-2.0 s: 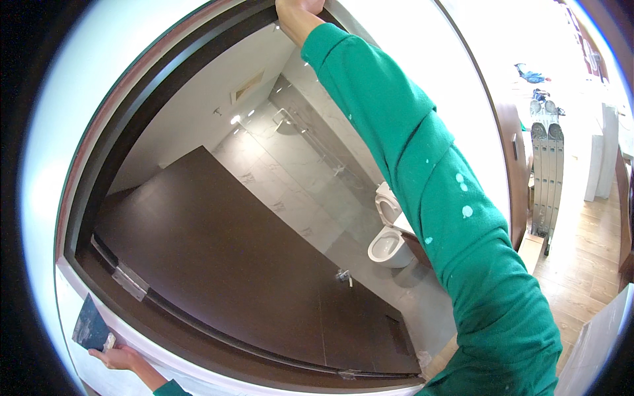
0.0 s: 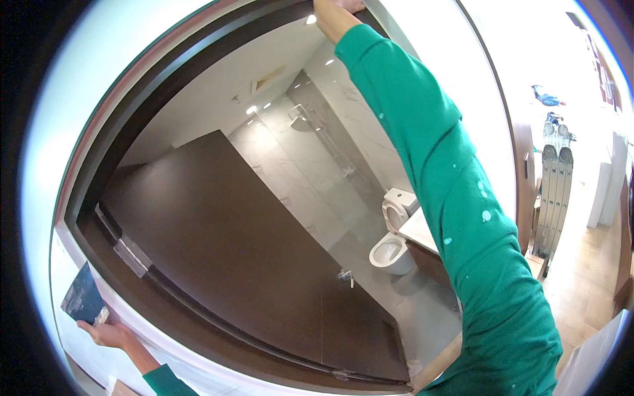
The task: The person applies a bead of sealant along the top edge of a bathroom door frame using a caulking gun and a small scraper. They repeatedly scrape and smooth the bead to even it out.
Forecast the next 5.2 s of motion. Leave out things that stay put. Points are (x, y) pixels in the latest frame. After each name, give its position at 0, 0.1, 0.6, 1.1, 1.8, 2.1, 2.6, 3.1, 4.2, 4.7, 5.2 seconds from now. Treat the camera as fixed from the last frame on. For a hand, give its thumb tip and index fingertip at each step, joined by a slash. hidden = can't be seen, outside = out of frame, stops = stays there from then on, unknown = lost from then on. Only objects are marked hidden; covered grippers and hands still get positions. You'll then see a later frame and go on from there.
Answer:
wide blue metal putty scraper: (84, 298) (84, 297) (84, 296) (86, 298) (84, 295) (84, 297) (85, 299) (89, 297) (253, 353) (417, 333) (435, 321)
small narrow scraper: hidden hidden hidden hidden hidden hidden (218, 48) (420, 332) (459, 325) (436, 306) (451, 303)
left hand: (79, 321)/(87, 311) (80, 323)/(86, 311) (79, 321)/(86, 310) (80, 323)/(89, 312) (78, 321)/(84, 311) (78, 322)/(84, 311) (78, 325)/(85, 311) (81, 325)/(85, 307) (226, 366)/(231, 352) (387, 338)/(404, 330) (405, 322)/(423, 327)
right hand: outside outside outside outside outside (228, 6)/(230, 0) (225, 52)/(225, 44) (422, 333)/(419, 332) (464, 327)/(454, 327) (441, 311)/(433, 308) (459, 311)/(450, 303)

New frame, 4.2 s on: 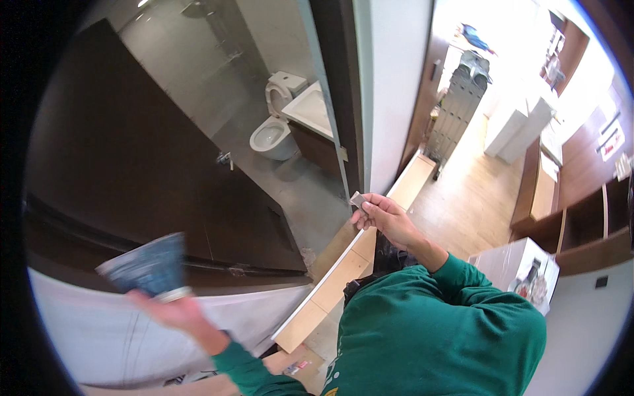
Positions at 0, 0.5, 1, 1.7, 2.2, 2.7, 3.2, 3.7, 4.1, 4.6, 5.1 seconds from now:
wide blue metal putty scraper: (149, 269) (313, 208) (332, 194) (337, 213) (338, 224) (311, 232) (323, 235) (304, 207) (325, 200) (345, 201) (342, 227)
small narrow scraper: (359, 201) (332, 176) (349, 173) (366, 156) (337, 164) (328, 185) (328, 192) (347, 184) (346, 188) (344, 180) (348, 176)
left hand: (129, 298)/(130, 277) (281, 216)/(299, 206) (298, 195)/(320, 201) (299, 201)/(320, 197) (311, 208)/(332, 210) (327, 221)/(322, 231) (336, 225)/(334, 233) (272, 213)/(289, 214) (309, 205)/(313, 206) (331, 205)/(332, 207) (307, 208)/(325, 210)
right hand: (365, 203)/(353, 203) (339, 181)/(329, 178) (360, 182)/(348, 174) (372, 154)/(372, 169) (343, 157)/(344, 176) (335, 185)/(337, 193) (335, 192)/(338, 197) (356, 185)/(355, 191) (350, 188)/(353, 197) (351, 180)/(354, 191) (359, 178)/(356, 167)

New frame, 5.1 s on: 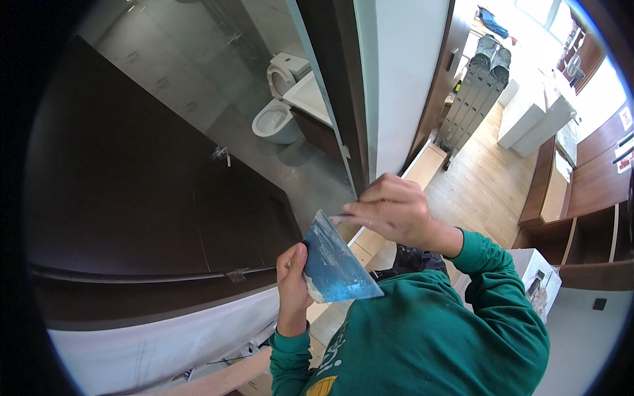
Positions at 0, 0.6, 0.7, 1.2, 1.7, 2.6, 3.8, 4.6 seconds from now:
wide blue metal putty scraper: (334, 264) (326, 270) (318, 264) (259, 244) (237, 250) hidden hidden hidden
small narrow scraper: (340, 219) (327, 211) (325, 210) (274, 252) (257, 253) hidden hidden hidden
left hand: (296, 243)/(316, 245) (290, 247)/(312, 245) (276, 247)/(296, 246) (264, 279)/(240, 245) (246, 275)/(229, 253) unknown
right hand: (354, 220)/(350, 208) (348, 206)/(334, 206) (346, 205)/(332, 198) (282, 244)/(277, 253) (263, 242)/(261, 254) unknown

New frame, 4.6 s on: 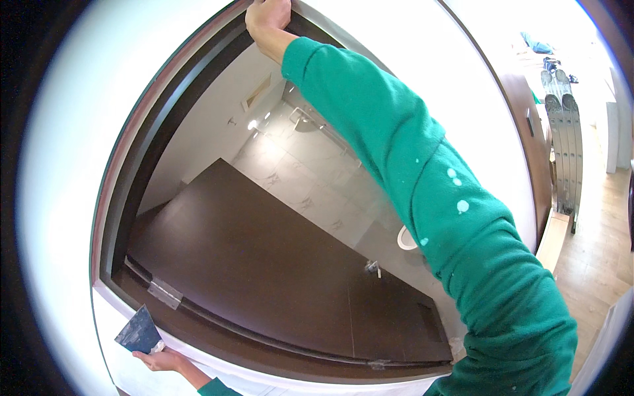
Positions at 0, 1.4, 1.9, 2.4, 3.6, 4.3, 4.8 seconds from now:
right hand: outside outside outside outside outside outside (241, 14)/(239, 5)

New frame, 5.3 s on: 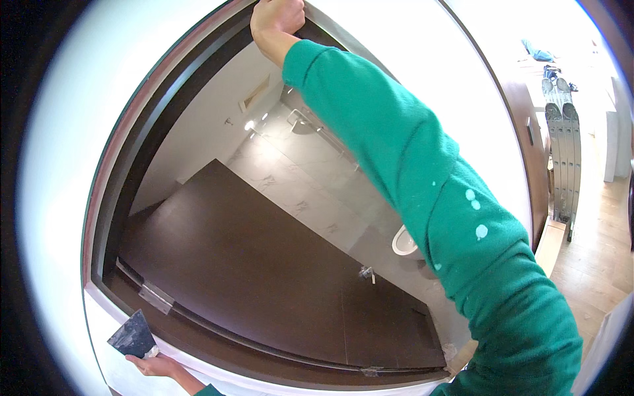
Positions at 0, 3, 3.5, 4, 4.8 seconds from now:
wide blue metal putty scraper: (133, 337) hidden hidden hidden (448, 380)
right hand: outside (497, 149)/(502, 146) (516, 189)/(518, 185) (571, 343)/(572, 341) (585, 319)/(584, 318)

